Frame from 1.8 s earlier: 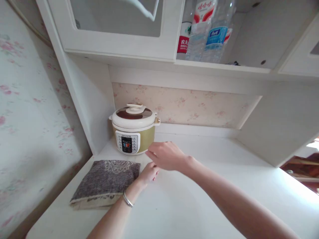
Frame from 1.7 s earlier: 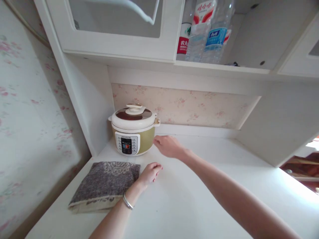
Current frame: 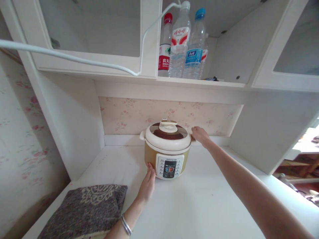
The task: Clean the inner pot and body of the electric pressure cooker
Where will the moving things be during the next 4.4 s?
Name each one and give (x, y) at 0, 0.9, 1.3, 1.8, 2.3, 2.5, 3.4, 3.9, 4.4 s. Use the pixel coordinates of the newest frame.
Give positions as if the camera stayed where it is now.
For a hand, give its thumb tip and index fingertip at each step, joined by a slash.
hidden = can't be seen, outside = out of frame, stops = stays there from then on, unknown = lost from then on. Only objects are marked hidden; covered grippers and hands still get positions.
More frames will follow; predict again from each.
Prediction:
white and brown cooker lid: (168, 133) (167, 135) (178, 126) (201, 144) (222, 161) (219, 162) (225, 166) stops
left hand: (153, 169)/(151, 164) (156, 172)/(154, 164) (156, 172)/(153, 164) (157, 171)/(154, 163) (161, 170)/(157, 162) unknown
right hand: (192, 128)/(190, 130) (160, 123)/(165, 122) (175, 112)/(177, 110) unknown

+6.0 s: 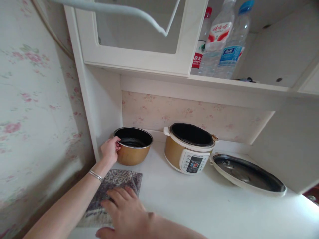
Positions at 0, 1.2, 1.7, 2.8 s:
gray patterned cloth: (115, 189) (175, 186) (170, 199) hidden
right hand: (98, 237)/(103, 203) (171, 171)/(169, 165) (168, 180)/(164, 181) unknown

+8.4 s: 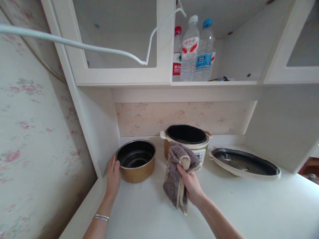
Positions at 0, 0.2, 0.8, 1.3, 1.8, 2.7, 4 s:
gold inner pot with black interior: (136, 160) (137, 161) (139, 159) (139, 156) (139, 156) (142, 153) (144, 154)
gray patterned cloth: (180, 177) (165, 166) (161, 166) (159, 166) (159, 165) (160, 164) (162, 165)
left hand: (118, 162)/(115, 156) (120, 162)/(119, 157) (136, 172)/(136, 164) (137, 166)/(137, 162) (124, 159)/(126, 155) (140, 164)/(140, 160) (138, 159)/(138, 158)
right hand: (178, 164)/(174, 163) (162, 161)/(161, 159) (157, 163)/(157, 161) (156, 164)/(154, 163) (156, 164)/(154, 164) (156, 164)/(155, 165) (159, 164)/(157, 164)

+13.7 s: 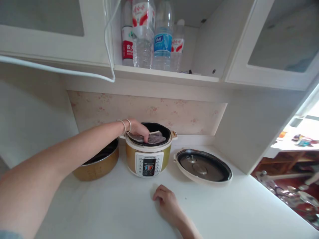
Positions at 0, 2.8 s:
gold inner pot with black interior: (97, 161) (81, 157)
gray patterned cloth: (151, 138) (203, 226)
left hand: (149, 143)/(155, 142) (68, 157)/(72, 154)
right hand: (164, 201)/(154, 201) (110, 142)/(113, 142)

